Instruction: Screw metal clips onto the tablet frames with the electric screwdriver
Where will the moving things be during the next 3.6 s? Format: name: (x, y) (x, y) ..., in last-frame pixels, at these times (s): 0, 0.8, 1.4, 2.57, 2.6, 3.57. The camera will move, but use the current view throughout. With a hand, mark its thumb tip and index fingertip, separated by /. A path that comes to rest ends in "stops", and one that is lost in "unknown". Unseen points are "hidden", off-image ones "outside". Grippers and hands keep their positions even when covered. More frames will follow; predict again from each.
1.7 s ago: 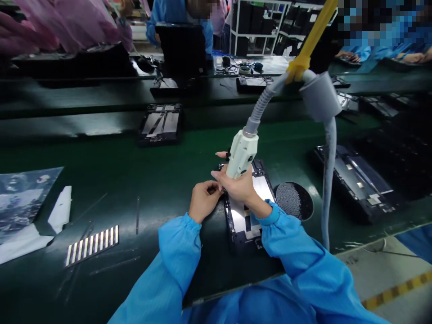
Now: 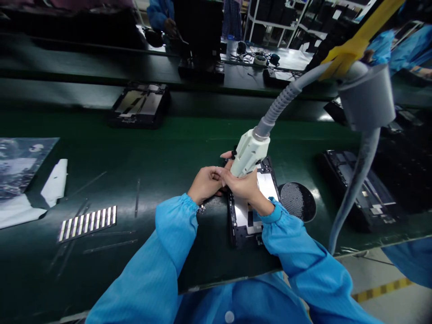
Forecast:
white electric screwdriver: (248, 153) (361, 166) (330, 157) (254, 145) (255, 144) (246, 151)
left hand: (231, 182)/(227, 179) (209, 203)/(198, 199) (206, 206)/(207, 201) (229, 213)/(231, 216) (229, 213)/(231, 215) (236, 235)/(250, 230)
right hand: (216, 169)/(223, 162) (300, 168)/(309, 165) (299, 161)/(305, 160) (221, 161)/(228, 164) (221, 161)/(228, 165) (219, 165)/(224, 158)

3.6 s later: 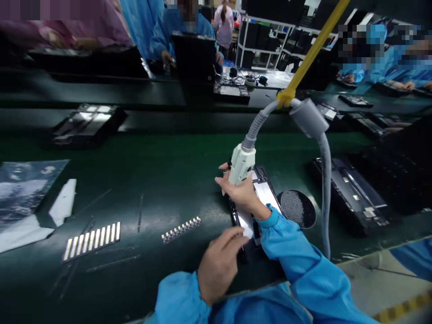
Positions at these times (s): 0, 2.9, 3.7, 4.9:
white electric screwdriver: (242, 165) (343, 174) (326, 170) (255, 165)
right hand: (218, 178)/(222, 171) (308, 176)/(313, 171) (297, 171)/(302, 166) (223, 181)/(227, 165)

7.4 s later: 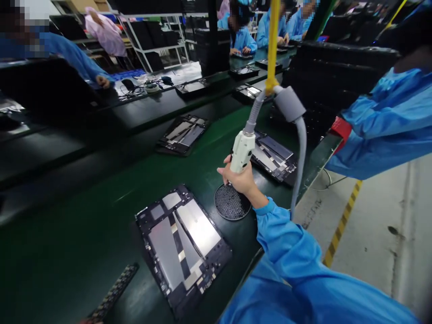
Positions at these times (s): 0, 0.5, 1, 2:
white electric screwdriver: (242, 151) (232, 156) (240, 154) (134, 204)
strip of small metal clips: hidden hidden (142, 310) (113, 318)
right hand: (218, 169)/(224, 163) (213, 172)/(216, 163) (208, 176)/(213, 159) (106, 245)/(107, 223)

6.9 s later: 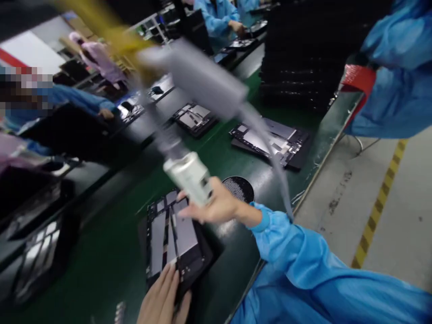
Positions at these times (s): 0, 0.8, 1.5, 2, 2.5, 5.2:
white electric screwdriver: (191, 178) (221, 168) (225, 165) (174, 202) (135, 227) (161, 209)
black tablet frame: (173, 238) (194, 246) (199, 244) stops
left hand: (182, 288)/(179, 273) (174, 260)/(138, 256) (148, 259)/(152, 252) (171, 249)/(174, 250) (171, 246)/(172, 245) (129, 323)/(137, 313)
right hand: (176, 217)/(180, 202) (203, 193)/(204, 181) (198, 195)/(199, 181) (150, 245)/(147, 221) (117, 271)/(114, 249) (137, 248)/(154, 226)

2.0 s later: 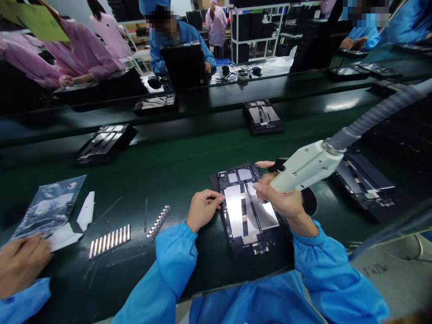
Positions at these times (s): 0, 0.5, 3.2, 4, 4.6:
white electric screwdriver: (307, 167) (238, 163) (284, 165) (315, 158) (352, 159)
left hand: (225, 197)/(224, 200) (221, 196)/(222, 196) (180, 221)/(182, 220) (206, 208)/(198, 202) (215, 202)/(211, 200)
right hand: (254, 183)/(257, 166) (209, 183)/(211, 167) (244, 179)/(253, 172) (284, 166)/(289, 160) (288, 166)/(298, 156)

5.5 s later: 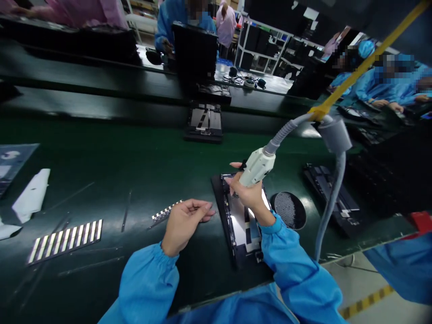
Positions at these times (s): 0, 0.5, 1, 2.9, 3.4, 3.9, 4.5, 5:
white electric screwdriver: (257, 168) (251, 165) (247, 171) hidden (245, 176) (340, 184) (317, 183) (318, 183)
black tablet frame: (205, 121) (205, 121) (205, 121) hidden hidden hidden (250, 206) (244, 212)
left hand: (214, 204)/(210, 206) (211, 202)/(207, 196) (203, 197)/(203, 191) unknown
right hand: (227, 177)/(232, 163) (218, 178)/(222, 162) (215, 183)/(220, 173) unknown

